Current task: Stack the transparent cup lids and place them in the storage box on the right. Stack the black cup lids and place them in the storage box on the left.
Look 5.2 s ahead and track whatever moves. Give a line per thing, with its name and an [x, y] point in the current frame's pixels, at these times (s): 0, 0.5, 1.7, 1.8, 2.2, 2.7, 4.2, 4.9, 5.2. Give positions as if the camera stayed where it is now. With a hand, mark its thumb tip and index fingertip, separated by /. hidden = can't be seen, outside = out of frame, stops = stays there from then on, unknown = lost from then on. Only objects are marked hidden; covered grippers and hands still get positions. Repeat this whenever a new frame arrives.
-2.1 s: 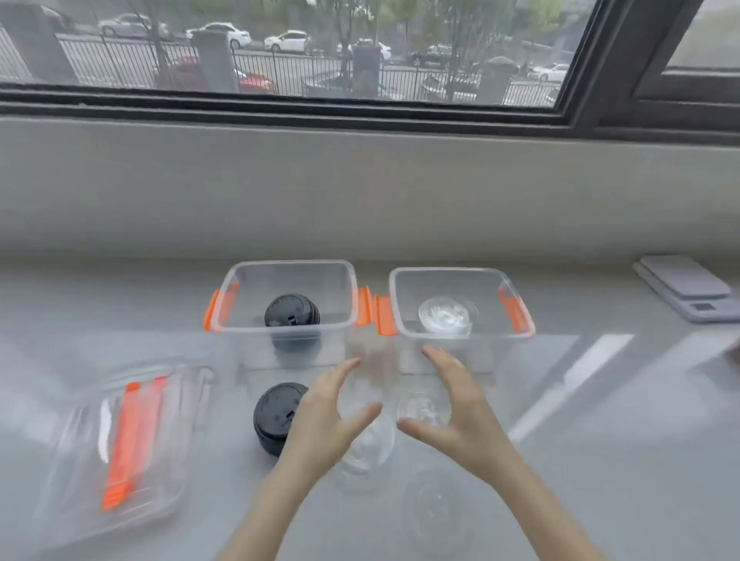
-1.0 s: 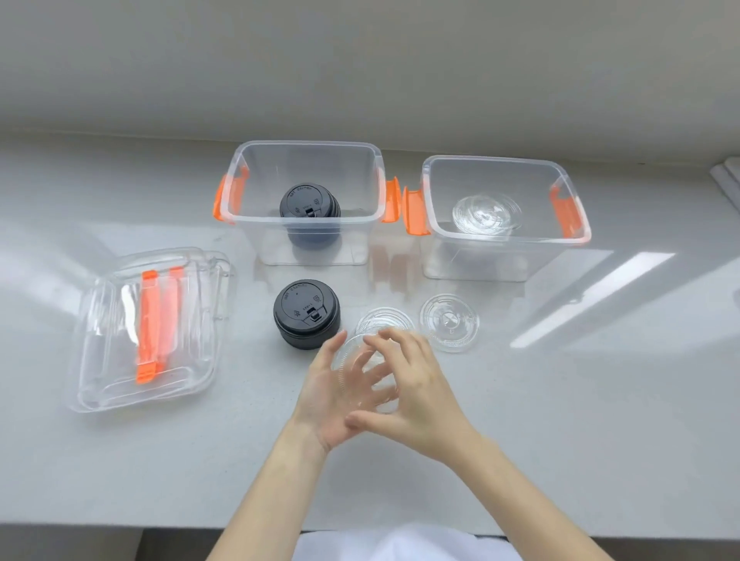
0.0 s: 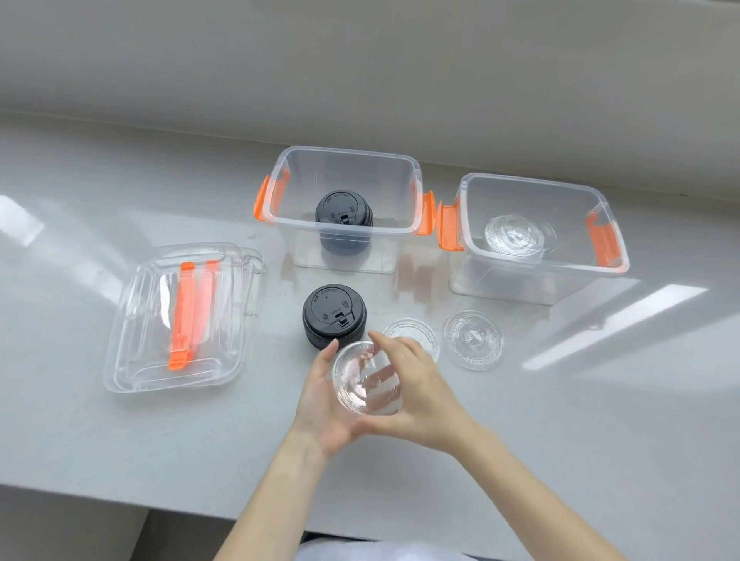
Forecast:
transparent cup lid: [369, 377] [343, 382] hidden hidden hidden hidden hidden hidden hidden
transparent cup lid: [413, 340] [406, 345] [397, 373] [398, 369] hidden hidden hidden hidden hidden
transparent cup lid: [473, 340] [473, 340] [470, 336] [465, 324] [418, 363] [508, 262] [520, 228] stops
left hand: [347, 340]/[390, 349] [328, 347]/[364, 353] [386, 338]/[418, 351] [387, 334]/[417, 348] [394, 328]/[441, 340] [494, 226]/[533, 243] [508, 200]/[513, 188] [310, 311]/[295, 307] [323, 318]/[310, 314]
right hand: [351, 425]/[366, 329] [394, 374]/[410, 304] [453, 358]/[489, 306] [447, 351]/[485, 294] [406, 407]/[428, 315] [537, 266]/[525, 262] [566, 194]/[560, 184] [360, 295]/[371, 290] [350, 303]/[355, 300]

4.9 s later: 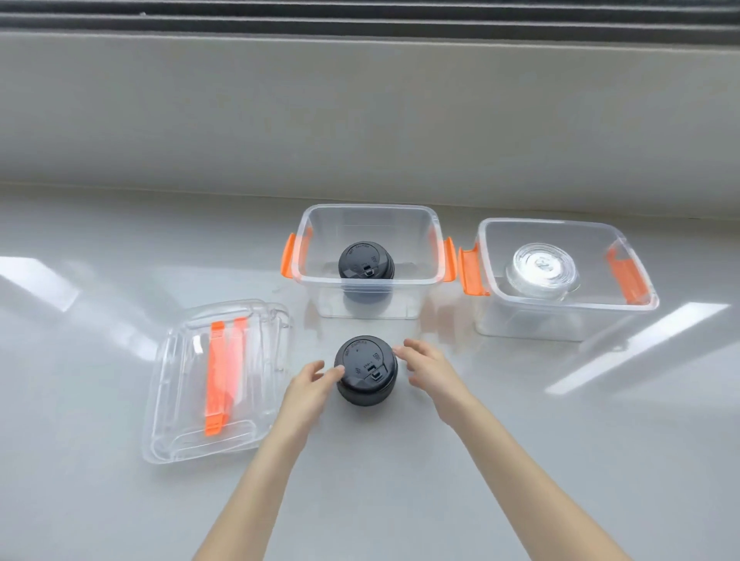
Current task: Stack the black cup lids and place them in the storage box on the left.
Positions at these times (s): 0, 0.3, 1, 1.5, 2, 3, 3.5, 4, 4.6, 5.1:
stack of black cup lids: [365, 369] [370, 368] [358, 273] [362, 233] [360, 248] [366, 247] [370, 247] [366, 247] stops
left hand: [342, 367]/[324, 361] [356, 372]/[340, 367] [338, 268]/[333, 257] [348, 226]/[354, 238] [351, 241]/[345, 255] [359, 232]/[350, 253] [368, 237]/[354, 253] [364, 239]/[357, 254] [364, 235]/[362, 255] [361, 226]/[360, 251]
right hand: [391, 347]/[399, 340] [381, 356]/[383, 350] [379, 261]/[380, 258] [378, 217]/[375, 226] [370, 231]/[380, 239] [377, 233]/[376, 248] [381, 240]/[379, 256] [375, 237]/[381, 251] [374, 234]/[377, 253] [370, 229]/[382, 248]

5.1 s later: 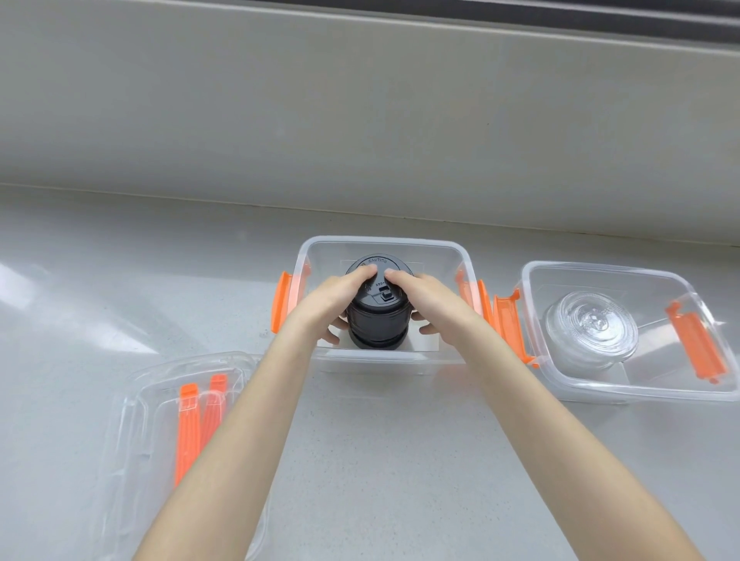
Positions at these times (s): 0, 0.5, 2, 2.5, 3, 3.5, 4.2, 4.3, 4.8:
transparent cup lid: [593, 323] [593, 323] [604, 325] [599, 327] [605, 332] [594, 328] stops
stack of black cup lids: [379, 290] [382, 301] stops
left hand: [375, 268]/[370, 292] [380, 277]/[373, 302] [579, 315]/[552, 313] [566, 327]/[571, 336] [561, 317]/[572, 332] [558, 315]/[547, 314] [621, 295]/[590, 238] [599, 301]/[569, 239] [345, 370]/[337, 333]
right hand: [386, 271]/[396, 287] [388, 281]/[391, 294] [635, 313]/[627, 317] [622, 328]/[608, 314] [628, 331]/[610, 336] [621, 316]/[592, 310] [630, 282]/[632, 251] [619, 288]/[628, 252] [449, 371]/[433, 345]

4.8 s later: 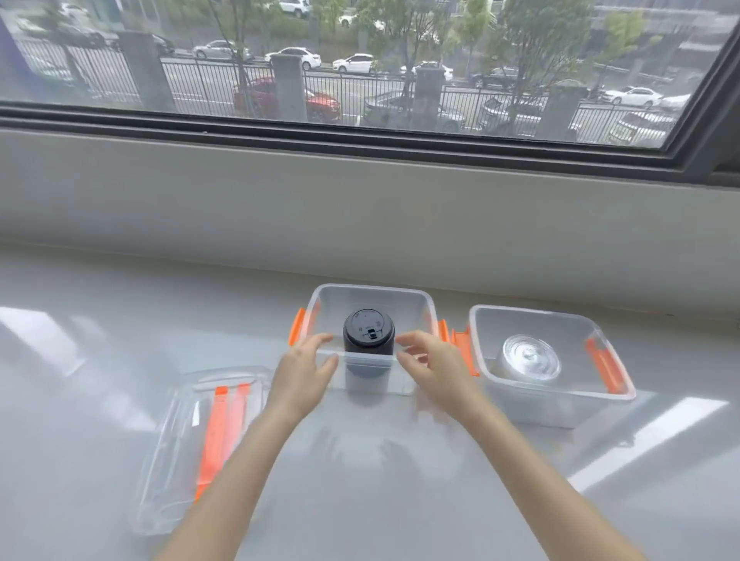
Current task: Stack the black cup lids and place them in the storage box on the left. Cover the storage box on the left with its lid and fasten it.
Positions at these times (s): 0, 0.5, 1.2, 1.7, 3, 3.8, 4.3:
clear box lid with orange handle: [209, 449] [227, 453] [216, 410] [333, 295] [371, 322] stops
left hand: [333, 354]/[331, 334] [167, 443]/[159, 418] [128, 417]/[136, 409] [288, 318]/[286, 309] [310, 315]/[309, 332] [312, 316]/[313, 310] [310, 311]/[307, 307]
right hand: [401, 355]/[393, 342] [255, 427]/[265, 420] [249, 383]/[249, 368] [362, 261]/[353, 266] [369, 352]/[363, 344] [429, 327]/[416, 318] [421, 329]/[421, 317]

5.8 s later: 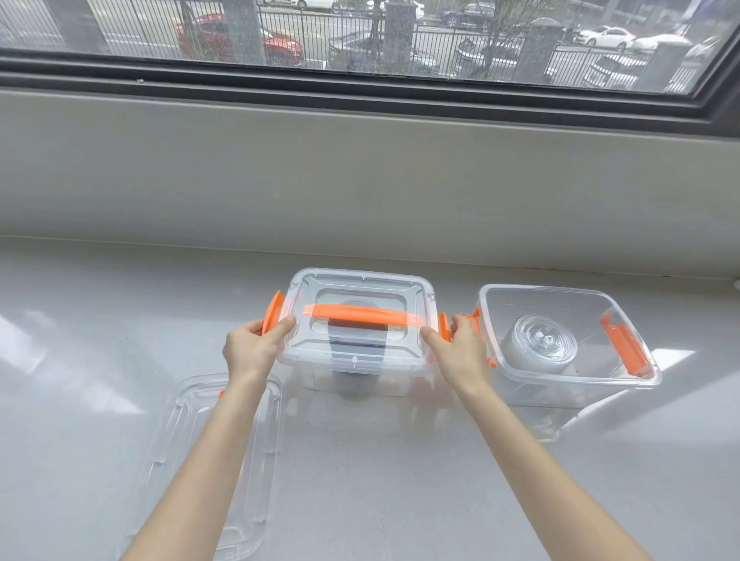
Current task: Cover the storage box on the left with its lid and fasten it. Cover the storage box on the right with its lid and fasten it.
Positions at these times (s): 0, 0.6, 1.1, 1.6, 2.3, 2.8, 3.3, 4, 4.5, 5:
clear box lid with orange handle: [212, 460] [212, 460] [212, 460] [212, 460] [208, 466] [246, 356] [575, 297] [580, 328] [566, 331] [569, 333]
left hand: [293, 315]/[287, 322] [289, 313]/[285, 315] [286, 315]/[283, 328] [245, 342]/[232, 320] [129, 496]/[144, 494] [172, 405]/[181, 387] [458, 321]/[448, 300] [524, 339]/[512, 359] [510, 341]/[479, 336] [524, 345]/[505, 345]
right hand: [425, 324]/[453, 309] [427, 322]/[432, 330] [435, 320]/[432, 334] [395, 329]/[396, 313] [280, 467]/[274, 474] [319, 364]/[314, 358] [677, 340]/[636, 307] [607, 381]/[593, 360] [648, 342]/[657, 323] [640, 355]/[636, 350]

